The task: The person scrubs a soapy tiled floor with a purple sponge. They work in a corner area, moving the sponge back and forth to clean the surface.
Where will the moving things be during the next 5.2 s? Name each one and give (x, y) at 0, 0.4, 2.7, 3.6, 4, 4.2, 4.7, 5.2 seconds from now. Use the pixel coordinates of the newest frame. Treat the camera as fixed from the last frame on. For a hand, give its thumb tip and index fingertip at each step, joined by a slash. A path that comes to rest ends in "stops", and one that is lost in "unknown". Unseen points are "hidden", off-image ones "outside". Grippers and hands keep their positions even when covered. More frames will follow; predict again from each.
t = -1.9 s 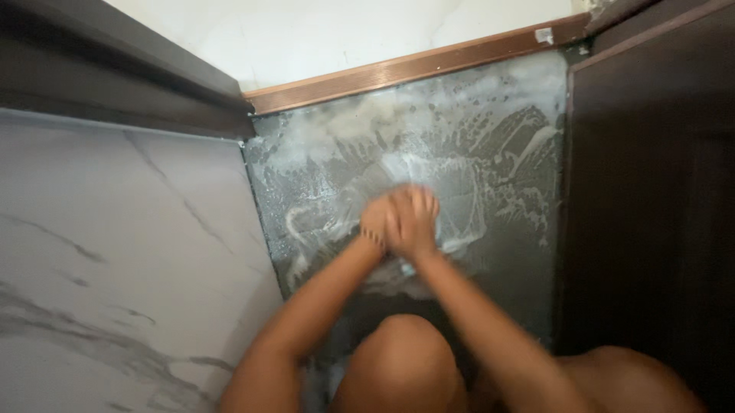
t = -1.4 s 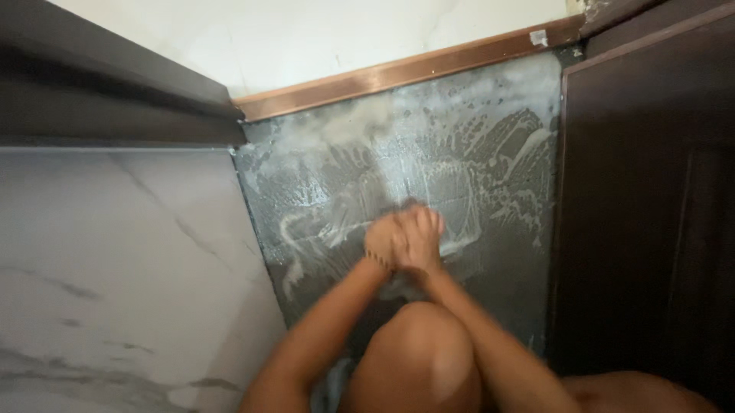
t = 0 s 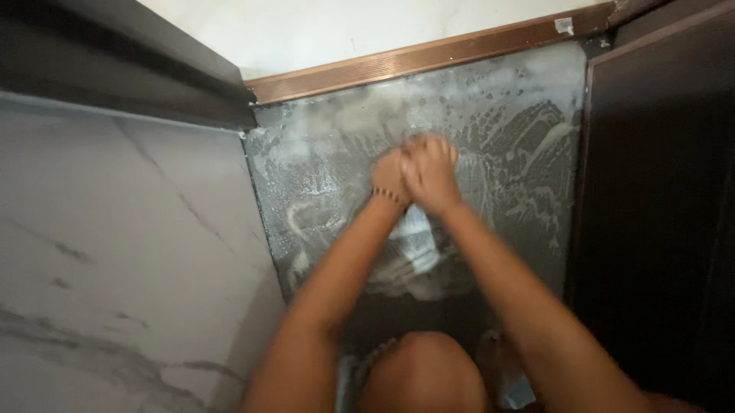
purple scrubbing sponge: hidden (421, 210) (386, 227) (386, 231) (389, 231) (403, 231) (427, 168) (439, 211)
left hand: (428, 166)/(422, 166) (451, 221)/(442, 205) (397, 258)/(380, 240) (387, 247)/(379, 240) (391, 250)/(382, 238) (399, 245)/(398, 231) (425, 186)/(441, 158) (435, 235)/(445, 200)
right hand: (399, 167)/(402, 151) (418, 245)/(420, 214) unknown

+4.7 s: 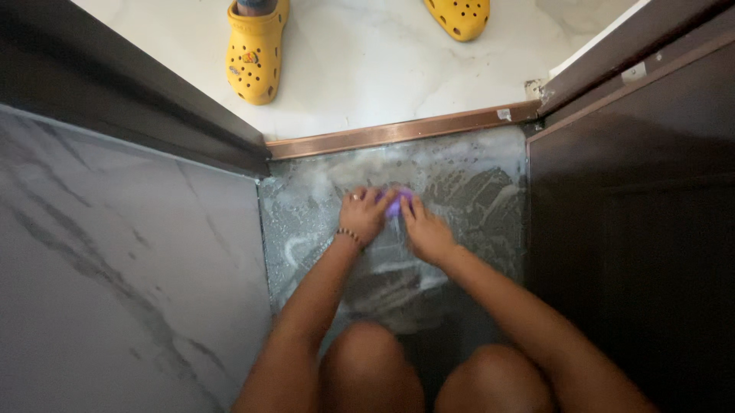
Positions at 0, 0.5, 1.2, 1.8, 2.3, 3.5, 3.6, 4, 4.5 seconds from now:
purple scrubbing sponge: (393, 203) (405, 239) (412, 228) (418, 235) (421, 253) (394, 206) (393, 238) (379, 195) (378, 253)
left hand: (391, 217)/(402, 196) (401, 258)/(408, 230) (406, 244)/(413, 224) (413, 247)/(417, 232) (411, 263)/(417, 245) (390, 216)/(390, 201) (389, 257)/(388, 233) (377, 204)/(374, 187) (381, 265)/(372, 243)
right hand: (417, 245)/(405, 203) (417, 245)/(409, 233) (418, 243)/(421, 234) (423, 250)/(420, 226) (427, 268)/(429, 251) (398, 207)/(403, 208) (402, 241)/(401, 240) (392, 198)/(386, 187) (387, 247)/(382, 242)

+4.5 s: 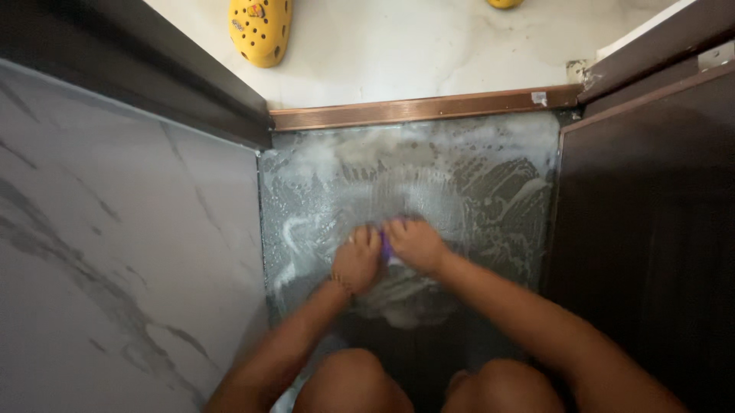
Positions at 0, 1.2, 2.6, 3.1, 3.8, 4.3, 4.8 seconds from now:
purple scrubbing sponge: (385, 243) (362, 246) (326, 243) (312, 187) (328, 165) (367, 172) (394, 234)
left hand: (387, 256)/(380, 232) (359, 262)/(360, 236) (326, 254)/(322, 234) (317, 204)/(309, 182) (322, 176)/(323, 162) (358, 177)/(361, 166) (384, 238)/(390, 224)
right hand: (395, 238)/(391, 232) (380, 246)/(379, 249) (350, 245)/(347, 239) (331, 191)/(328, 184) (348, 175)/(344, 158) (390, 181)/(382, 165) (412, 234)/(409, 232)

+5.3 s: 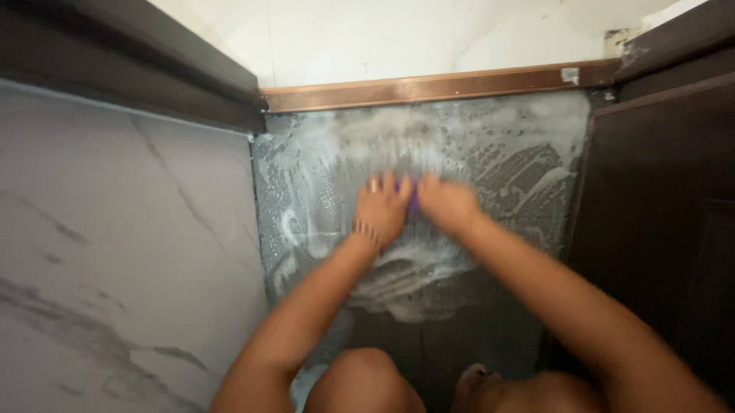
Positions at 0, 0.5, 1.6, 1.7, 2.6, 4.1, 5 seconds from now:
purple scrubbing sponge: (411, 195) (431, 151) (443, 217) (451, 183) (466, 211) (463, 228) (504, 193)
left hand: (404, 203)/(411, 183) (424, 152)/(429, 137) (431, 228)/(439, 205) (437, 197)/(444, 177) (459, 202)/(469, 195) (456, 232)/(458, 219) (493, 198)/(500, 186)
right hand: (430, 194)/(430, 195) (446, 153)/(449, 152) (461, 224)/(455, 204) (462, 197)/(463, 178) (485, 217)/(486, 209) (469, 247)/(477, 215) (508, 214)/(518, 189)

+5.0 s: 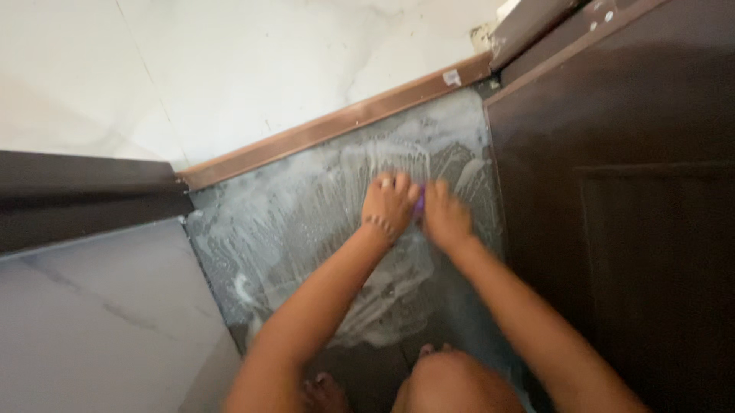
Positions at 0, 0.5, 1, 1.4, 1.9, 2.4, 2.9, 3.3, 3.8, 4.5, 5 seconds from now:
purple scrubbing sponge: (418, 201) (418, 229) (432, 159) (432, 248) (429, 209) (437, 210) (456, 173) (478, 187) (463, 235) (393, 187) (443, 132)
left hand: (408, 209)/(412, 196) (410, 232)/(412, 222) (431, 151)/(429, 147) (420, 255)/(422, 245) (419, 224)/(418, 208) (432, 278)/(425, 240) (414, 235)/(398, 212) (420, 229)/(406, 208) (427, 222)/(413, 203) (390, 193)/(380, 181) (350, 187)/(338, 176)
right hand: (430, 217)/(431, 192) (432, 235)/(431, 220) (442, 151)/(442, 143) (441, 247)/(441, 237) (437, 216)/(445, 186) (419, 214)/(448, 204) (438, 182)/(463, 168) (462, 189)/(483, 186) (449, 235)/(473, 231) (391, 200)/(405, 197) (425, 148)/(449, 137)

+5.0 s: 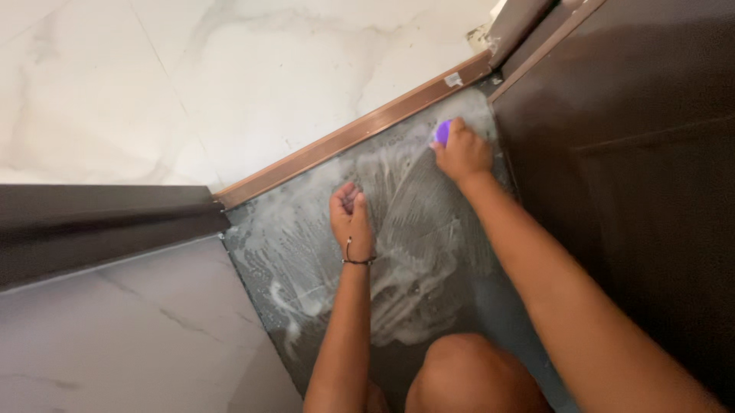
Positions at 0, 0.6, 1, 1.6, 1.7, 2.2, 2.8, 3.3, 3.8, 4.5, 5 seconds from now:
purple scrubbing sponge: (446, 134) (385, 174) hidden hidden hidden hidden hidden (367, 223) (367, 216) (353, 278) (338, 220)
left hand: (362, 195)/(351, 185) (385, 205)/(379, 190) (383, 204)/(373, 193) (404, 177)/(395, 162) (407, 201)/(400, 187) (392, 167)/(387, 148) (378, 187)/(373, 171) (381, 237)/(369, 219) (367, 225)/(357, 203) (362, 314)/(342, 259) (337, 232)/(328, 213)
right hand: (430, 151)/(452, 139) (382, 202)/(393, 176) (381, 252)/(387, 241) (386, 242)/(383, 230) (385, 240)/(383, 230) (429, 228)/(430, 226) (366, 213)/(371, 223) (362, 227)/(361, 233) (338, 240)/(341, 240) (368, 283)/(351, 273) (353, 223)/(348, 217)

